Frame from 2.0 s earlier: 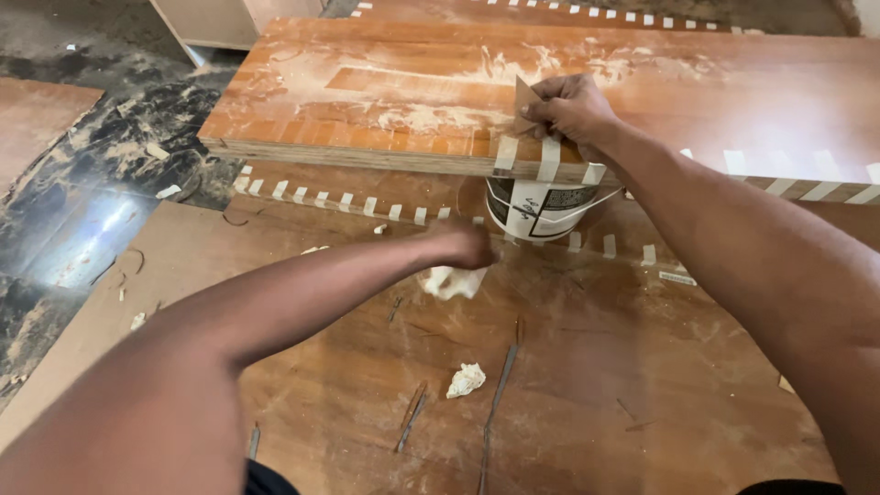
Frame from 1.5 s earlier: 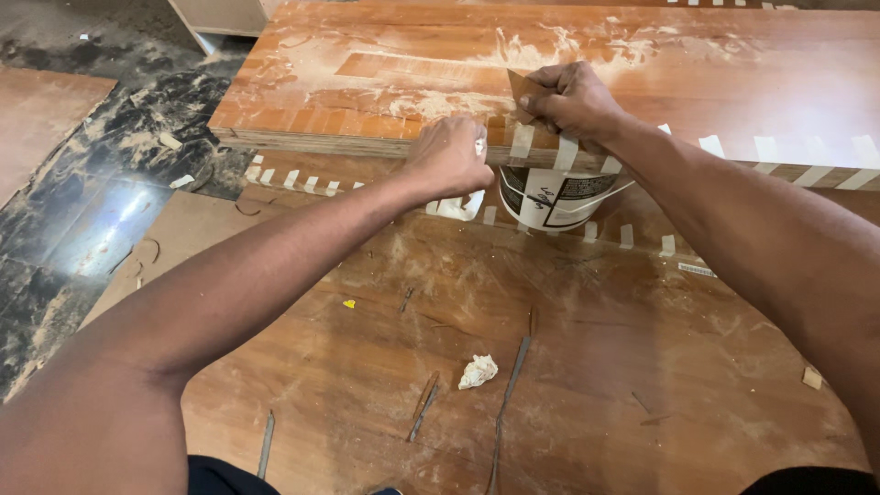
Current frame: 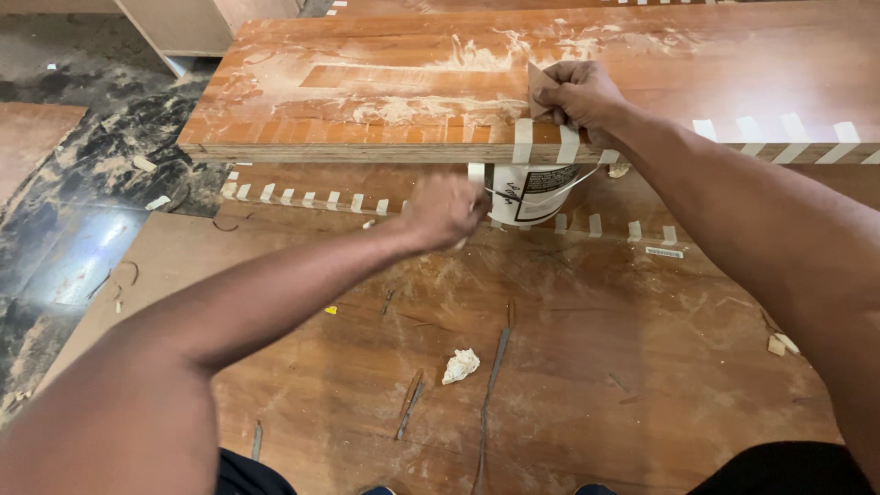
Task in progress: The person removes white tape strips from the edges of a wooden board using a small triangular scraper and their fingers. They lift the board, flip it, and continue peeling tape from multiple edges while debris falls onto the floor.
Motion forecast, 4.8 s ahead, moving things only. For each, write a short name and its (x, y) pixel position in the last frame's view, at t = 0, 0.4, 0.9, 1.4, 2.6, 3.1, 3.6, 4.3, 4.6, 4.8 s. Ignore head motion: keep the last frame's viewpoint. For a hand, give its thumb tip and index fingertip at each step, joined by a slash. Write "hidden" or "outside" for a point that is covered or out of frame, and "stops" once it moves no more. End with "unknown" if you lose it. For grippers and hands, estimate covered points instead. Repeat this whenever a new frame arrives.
small brown triangular scraper: (539, 91) (533, 84) (537, 82) (528, 100) (587, 97) (589, 90) (585, 99) (623, 64) (623, 80) (625, 81)
crumpled wad of white tape: (462, 237) (471, 238) (456, 243) (508, 174) hidden (477, 248) (502, 202) (542, 128) (551, 152) (559, 175)
left hand: (482, 205)/(464, 221) (490, 193)/(475, 202) (460, 202)/(463, 212) (522, 158)/(513, 181) (534, 186)/(506, 198) (517, 228)/(508, 209) (525, 192)/(521, 209) (550, 104)/(545, 117) (549, 141)/(540, 147) (535, 215)/(529, 214)
right hand: (539, 92)/(537, 91) (535, 91)/(531, 85) (538, 83)/(534, 82) (535, 92)/(533, 91) (591, 86)/(590, 93) (591, 85)/(589, 86) (586, 92)/(584, 89) (628, 66)/(636, 61) (627, 73)/(635, 80) (625, 80)/(623, 78)

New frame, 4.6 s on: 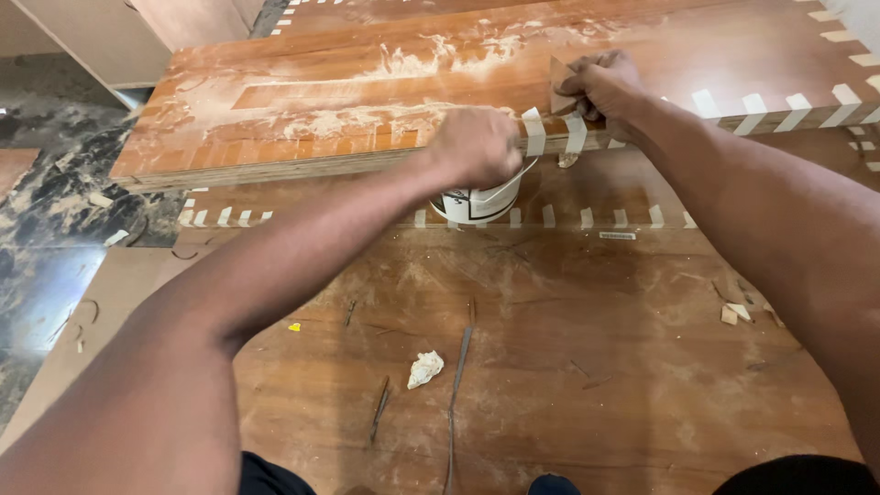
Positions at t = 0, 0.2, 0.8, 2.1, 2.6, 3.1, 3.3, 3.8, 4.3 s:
small brown triangular scraper: (560, 85) (561, 85) (552, 75) (590, 66) (589, 65) (595, 60) (588, 67) (590, 73) (614, 41)
crumpled wad of white tape: (500, 161) (509, 181) (535, 238) (532, 180) (538, 213) (496, 256) (521, 255) (541, 181) (538, 158)
left hand: (496, 150)/(486, 157) (493, 222)/(488, 222) (549, 201)/(541, 195) (553, 135)/(535, 143) (559, 173)/(549, 154) (521, 245)/(519, 214) (550, 217)/(534, 217) (544, 128)/(546, 115) (562, 98)/(569, 100)
right hand: (563, 78)/(570, 84) (561, 85)/(560, 83) (550, 81)/(546, 75) (592, 68)/(586, 66) (591, 67)/(586, 68) (595, 63)/(589, 60) (595, 66)/(587, 65) (585, 78)/(580, 69) (617, 41)/(618, 40)

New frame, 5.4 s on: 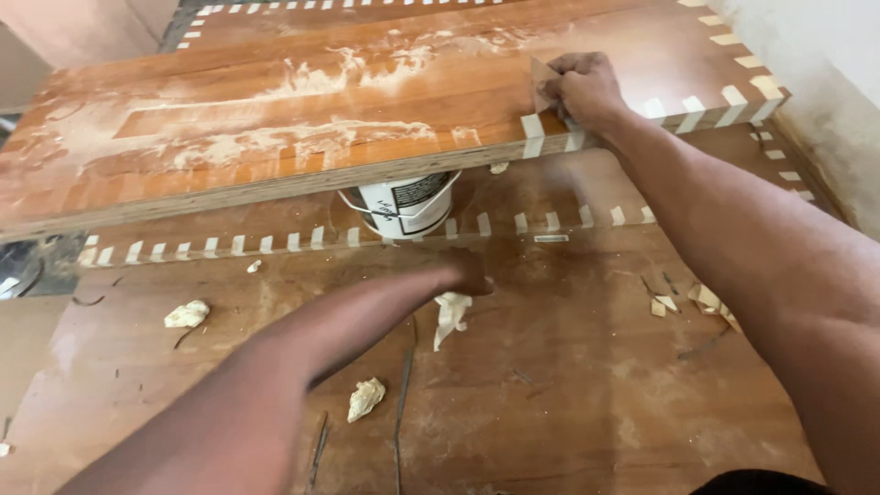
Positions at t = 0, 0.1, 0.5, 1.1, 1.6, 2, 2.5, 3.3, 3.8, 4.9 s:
long glossy wooden board: (378, 110) (378, 110) (378, 110) (378, 110) (378, 110) (378, 110) (378, 110) (329, 77) (263, 112) (236, 208)
small brown triangular scraper: (542, 85) (529, 84) (549, 80) (559, 49) (565, 56) (554, 59) (564, 56) (716, 107) hidden (550, 206)
crumpled wad of white tape: (451, 312) (473, 311) (495, 182) (514, 150) (550, 211) (504, 256) (461, 307) (340, 117) (307, 122) (436, 121)
left hand: (496, 286)/(494, 265) (515, 271)/(512, 251) (494, 133)/(497, 111) (519, 75)/(524, 106) (550, 139)/(542, 160) (516, 208)/(515, 178) (504, 268)/(493, 261) (333, 106)/(327, 117) (293, 95)/(289, 94) (432, 101)/(427, 78)
right hand: (543, 83)/(537, 81) (536, 83)/(527, 78) (547, 80)/(543, 74) (563, 45)/(569, 43) (570, 55)/(576, 53) (563, 62)/(566, 56) (571, 48)/(575, 52) (723, 99)/(758, 97) (764, 157)/(784, 194) (561, 209)/(575, 212)

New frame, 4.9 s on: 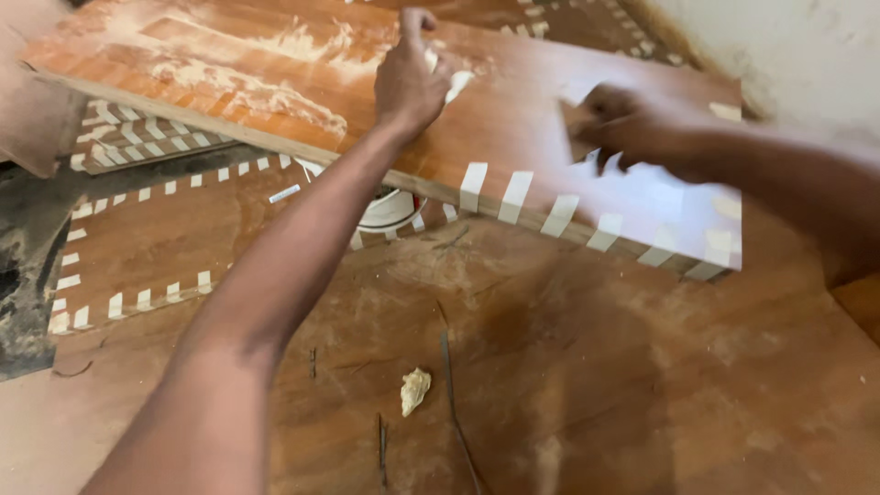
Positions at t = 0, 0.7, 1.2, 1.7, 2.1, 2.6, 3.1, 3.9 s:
long glossy wooden board: (406, 103) (545, 128) stops
small brown triangular scraper: (573, 131) (496, 131) (494, 149) (490, 140) (558, 117) (567, 122) (560, 121) (556, 122)
crumpled wad of white tape: (448, 77) (429, 144) (415, 186) (422, 177) (462, 181) (462, 197) (463, 191) (424, 318)
left hand: (444, 57)/(437, 37) (442, 122)/(440, 122) (454, 183)/(427, 160) (455, 169)/(453, 155) (478, 171)/(484, 165) (469, 155)/(465, 157) (472, 175)/(472, 169) (458, 296)/(431, 282)
right hand: (586, 129)/(594, 133) (494, 150)/(494, 140) (488, 161)/(485, 158) (487, 151)/(489, 153) (553, 125)/(553, 128) (564, 137)/(562, 132) (559, 131)/(558, 132) (557, 129)/(554, 130)

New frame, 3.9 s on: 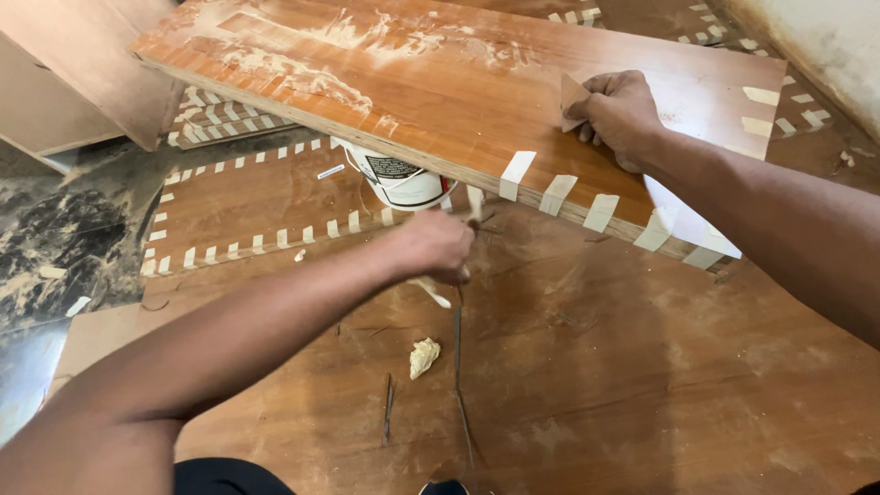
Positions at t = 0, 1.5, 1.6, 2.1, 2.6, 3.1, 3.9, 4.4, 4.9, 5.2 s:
small brown triangular scraper: (572, 102) (544, 126) (539, 126) (546, 110) (563, 95) (557, 108) (582, 138) (582, 140) (584, 135) (574, 147)
crumpled wad of white tape: (433, 287) (479, 183) (480, 181) (487, 175) (499, 179) (463, 280) (473, 296) (491, 277) (496, 263) (494, 250)
left hand: (465, 270)/(444, 255) (500, 150)/(491, 150) (495, 153)/(496, 146) (518, 156)/(523, 152) (523, 149)/(511, 141) (486, 257)/(472, 240) (501, 259)/(498, 259) (514, 237)/(507, 235) (507, 228)/(501, 220) (509, 213)/(514, 193)
right hand: (573, 109)/(570, 110) (541, 136)/(544, 139) (541, 131)/(545, 136) (551, 118)/(549, 120) (570, 99)/(569, 99) (560, 113)/(559, 114) (580, 147)/(577, 151) (583, 146)/(584, 149) (583, 144)/(583, 146) (577, 152)/(580, 153)

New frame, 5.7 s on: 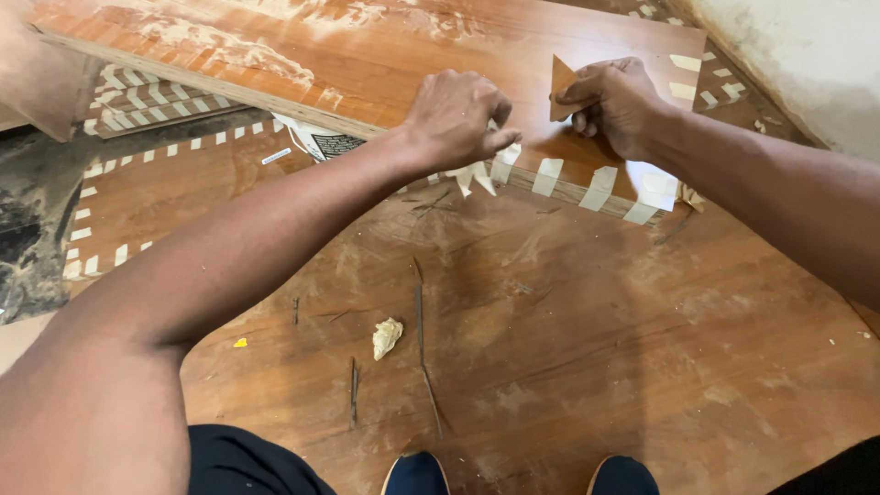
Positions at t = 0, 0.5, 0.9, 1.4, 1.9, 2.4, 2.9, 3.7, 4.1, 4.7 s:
small brown triangular scraper: (562, 87) (565, 96) (558, 98) (554, 126) (565, 120) (597, 95) (597, 102) (598, 122) (596, 140) (615, 131)
crumpled wad of white tape: (474, 172) (472, 198) (466, 294) (478, 318) (487, 253) (505, 209) (479, 317) (520, 263) (523, 234) (520, 233)
left hand: (514, 131)/(486, 134) (502, 157)/(487, 160) (482, 254)/(472, 243) (520, 296)/(499, 290) (503, 213)/(494, 190) (537, 157)/(539, 163) (505, 256)/(504, 251) (529, 223)/(539, 209) (545, 194)/(542, 172) (549, 192)/(545, 180)
right hand: (566, 93)/(571, 94) (567, 101)/(569, 101) (562, 101)/(565, 93) (562, 132)/(558, 135) (562, 134)/(562, 134) (600, 105)/(608, 102) (601, 105)/(604, 103) (604, 136)/(605, 143) (601, 144)/(604, 144) (610, 142)/(610, 148)

